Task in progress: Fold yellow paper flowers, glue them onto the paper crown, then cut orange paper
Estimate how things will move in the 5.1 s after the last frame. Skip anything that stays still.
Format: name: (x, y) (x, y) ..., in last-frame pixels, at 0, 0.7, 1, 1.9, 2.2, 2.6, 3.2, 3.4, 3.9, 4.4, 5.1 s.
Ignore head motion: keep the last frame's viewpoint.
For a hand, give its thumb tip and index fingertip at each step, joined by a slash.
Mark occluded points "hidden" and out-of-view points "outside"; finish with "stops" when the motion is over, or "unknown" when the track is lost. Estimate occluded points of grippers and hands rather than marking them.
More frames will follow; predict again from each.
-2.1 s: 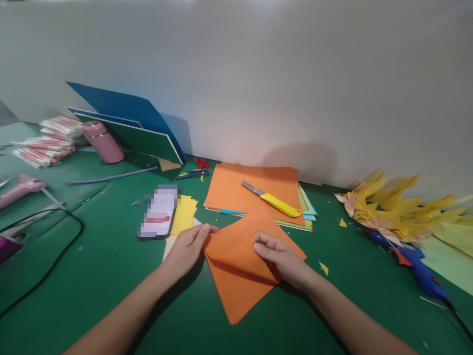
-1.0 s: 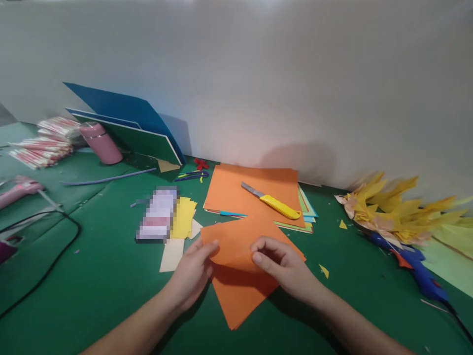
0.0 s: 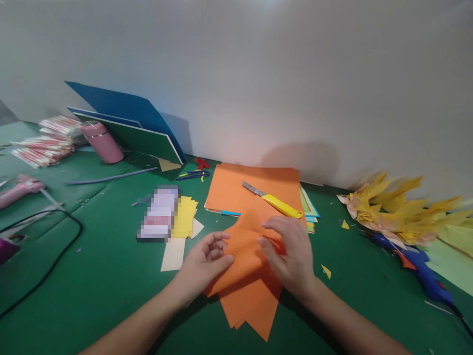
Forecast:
orange paper sheet: (246, 242) (245, 221) (258, 217) (252, 215) (242, 217) (244, 219) (250, 221) (250, 221) (253, 220) (259, 217) (260, 218)
left hand: (236, 258)/(230, 239) (239, 251)/(236, 242) (235, 252)/(235, 245) (231, 246)/(236, 233) (229, 243)/(226, 249) (231, 248)/(228, 246) (236, 262)/(235, 240) (236, 261)/(234, 240) (241, 267)/(235, 238) (239, 264)/(237, 261) (239, 272)/(225, 264)
right hand: (262, 238)/(258, 233) (240, 251)/(236, 240) (252, 234)/(246, 225) (244, 236)/(241, 227) (235, 243)/(231, 232) (230, 251)/(225, 241) (235, 246)/(230, 236) (236, 245)/(230, 234) (238, 243)/(234, 233) (241, 238)/(238, 233) (244, 236)/(239, 231)

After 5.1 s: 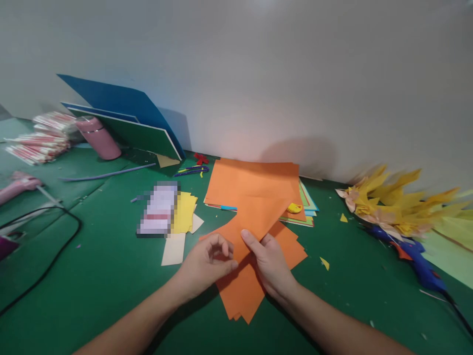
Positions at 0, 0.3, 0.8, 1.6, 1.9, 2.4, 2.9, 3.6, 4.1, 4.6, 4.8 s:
orange paper sheet: (260, 212) (261, 213) (267, 209) (272, 210) (275, 212) stops
left hand: (239, 265)/(225, 257) (243, 265)/(230, 248) (238, 255)/(229, 240) (234, 249)/(224, 232) (232, 248)/(222, 233) (232, 248)/(221, 236) (230, 245)/(221, 236) (231, 248)/(222, 237) (231, 251)/(221, 242) (228, 250)/(225, 237) (229, 255)/(227, 244)
right hand: (244, 229)/(239, 225) (244, 229)/(240, 226) (247, 227)/(241, 221) (239, 236)/(239, 236) stops

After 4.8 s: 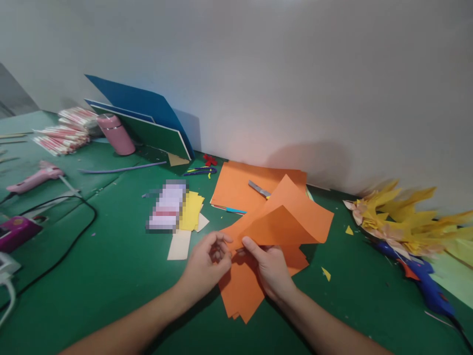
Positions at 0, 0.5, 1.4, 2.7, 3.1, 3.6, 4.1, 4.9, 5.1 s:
orange paper sheet: (282, 218) (282, 217) (280, 217) (247, 218) (241, 225) (241, 231) (240, 225) (243, 226) (244, 226)
left hand: (232, 255)/(231, 244) (233, 248)/(228, 258) (232, 252)/(228, 258) (234, 230)/(238, 221) (230, 224)/(234, 219) (232, 227)/(234, 225) (228, 222)/(231, 224) (228, 224)/(232, 225) (230, 226)/(232, 227)
right hand: (243, 237)/(242, 240) (243, 238)/(242, 242) (243, 237)/(243, 240) (226, 265)/(219, 245) (227, 258)/(222, 244) (232, 250)/(230, 233) (226, 258)/(223, 250) (226, 255)/(232, 264) (227, 253)/(230, 259)

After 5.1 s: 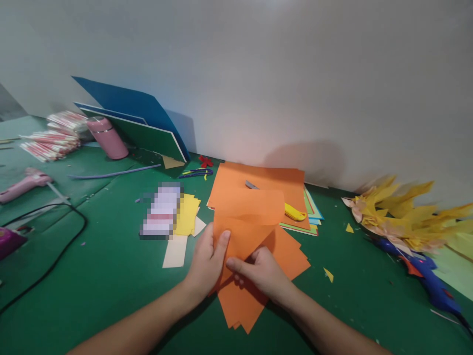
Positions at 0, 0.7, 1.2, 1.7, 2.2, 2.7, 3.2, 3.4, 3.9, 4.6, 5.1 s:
orange paper sheet: (242, 230) (241, 229) (243, 232) (243, 232) (242, 230) (243, 225) (240, 226) (241, 227) (241, 225) (237, 221) (235, 217)
left hand: (227, 229)/(230, 230) (225, 227)/(227, 230) (227, 230)/(226, 237) (239, 254)/(232, 231) (239, 263)/(234, 236) (240, 256)/(232, 230) (239, 257)/(218, 215) (238, 259)/(244, 247) (234, 254)/(240, 252) (232, 252)/(232, 255) (235, 251)/(243, 254)
right hand: (225, 259)/(229, 265) (225, 255)/(235, 273) (232, 245)/(236, 262) (234, 244)/(242, 266) (234, 244)/(238, 261) (233, 250)/(230, 238) (250, 228)/(254, 232) (250, 228)/(255, 233) (270, 211)/(276, 217) (265, 217)/(269, 229) (251, 230)/(253, 243)

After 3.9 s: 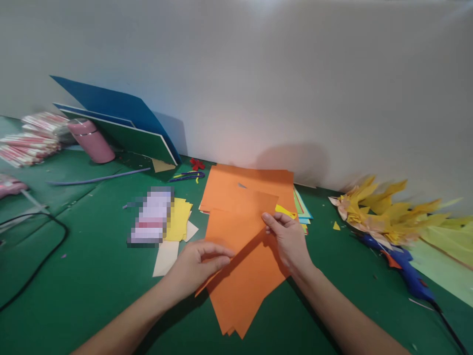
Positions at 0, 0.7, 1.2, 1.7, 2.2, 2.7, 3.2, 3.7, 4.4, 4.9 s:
orange paper sheet: (234, 229) (230, 225) (228, 221) (247, 213) (247, 212) (244, 227) (243, 266) (234, 253) (238, 254) (236, 238)
left hand: (227, 259)/(233, 257) (225, 257)/(225, 260) (228, 256)/(235, 259) (227, 274)/(234, 280) (228, 248)/(220, 228) (221, 247)/(225, 250) (213, 232)/(217, 225) (193, 222)/(218, 215) (226, 246)/(238, 246) (217, 223)/(228, 221)
right hand: (262, 214)/(267, 219) (257, 221)/(261, 231) (243, 233)/(245, 247) (253, 224)/(260, 239) (248, 229)/(253, 241) (249, 233)/(260, 246) (259, 254)/(254, 244) (261, 265)/(238, 262) (267, 260)/(253, 264) (252, 237)/(267, 250)

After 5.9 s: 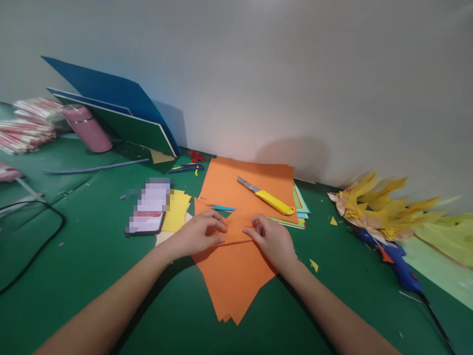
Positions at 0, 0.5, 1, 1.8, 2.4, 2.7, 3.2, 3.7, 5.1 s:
yellow utility knife: (267, 197) (267, 197) (267, 197) (267, 197) (267, 197) (267, 197) (267, 197) (267, 197) (269, 229)
left hand: (221, 236)/(227, 235) (221, 237)/(227, 235) (220, 238)/(227, 235) (219, 238)/(227, 235) (220, 237)/(225, 238) (215, 236)/(224, 237) (220, 239)/(226, 235) (219, 238)/(227, 233) (213, 233)/(216, 245)
right hand: (245, 225)/(251, 228) (249, 248)/(241, 245) (238, 256)/(232, 249) (236, 255)/(229, 248) (216, 263)/(212, 259) (208, 264)/(203, 260) (239, 251)/(236, 254) (272, 238)/(265, 242) (275, 232)/(256, 227)

